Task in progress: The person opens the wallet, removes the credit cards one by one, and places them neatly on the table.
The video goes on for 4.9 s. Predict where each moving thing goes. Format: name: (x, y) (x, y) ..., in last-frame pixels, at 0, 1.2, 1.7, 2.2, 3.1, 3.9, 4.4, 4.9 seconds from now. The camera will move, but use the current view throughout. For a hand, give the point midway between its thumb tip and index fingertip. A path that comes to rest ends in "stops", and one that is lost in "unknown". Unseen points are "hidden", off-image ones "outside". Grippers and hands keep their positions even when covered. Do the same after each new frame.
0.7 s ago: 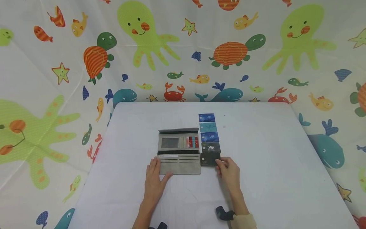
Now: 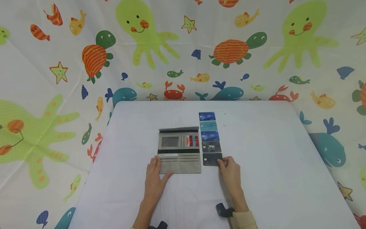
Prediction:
right hand: (217, 161) (218, 159) (207, 155) (186, 153) (175, 155) (172, 156) stops

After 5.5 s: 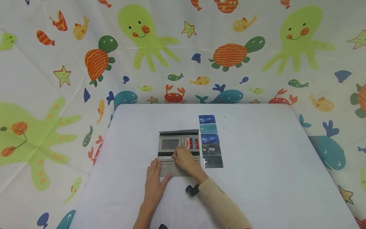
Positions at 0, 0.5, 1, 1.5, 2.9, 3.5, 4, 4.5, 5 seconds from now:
pale lavender credit card: (167, 157) (167, 157) (167, 156) (167, 156) (168, 154) (168, 153) (169, 152) (174, 150) (188, 141)
right hand: (170, 158) (171, 156) (170, 156) (170, 155) (169, 154) (169, 153) (171, 153) (177, 151) (190, 140)

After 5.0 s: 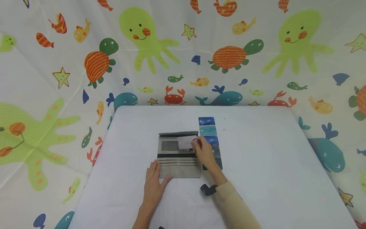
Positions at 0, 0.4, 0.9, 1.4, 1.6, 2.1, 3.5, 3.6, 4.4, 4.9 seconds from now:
pale lavender credit card: (187, 142) (199, 131) (213, 124) (223, 120) stops
right hand: (189, 142) (202, 133) (216, 125) (227, 120) (229, 120) (229, 122) (228, 123) (228, 123) (225, 122) (207, 129)

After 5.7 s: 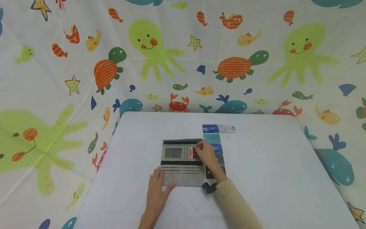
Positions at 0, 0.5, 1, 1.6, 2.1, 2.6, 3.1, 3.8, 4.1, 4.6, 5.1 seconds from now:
right hand: (193, 148) (188, 149) (188, 150) (189, 152) (191, 152) (190, 152) (188, 155) (189, 155) (188, 151) stops

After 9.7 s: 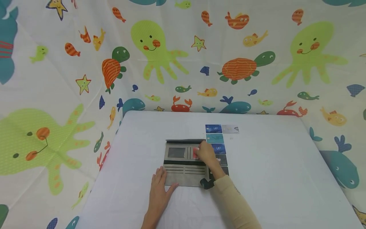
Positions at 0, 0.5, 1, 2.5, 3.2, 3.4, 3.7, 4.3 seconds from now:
red and pink credit card: (196, 153) (196, 153) (196, 153) (197, 153) (199, 153) (200, 153) (201, 153) (205, 151)
right hand: (194, 152) (195, 150) (195, 150) (199, 152) (200, 151) (202, 150) (203, 151) (209, 147)

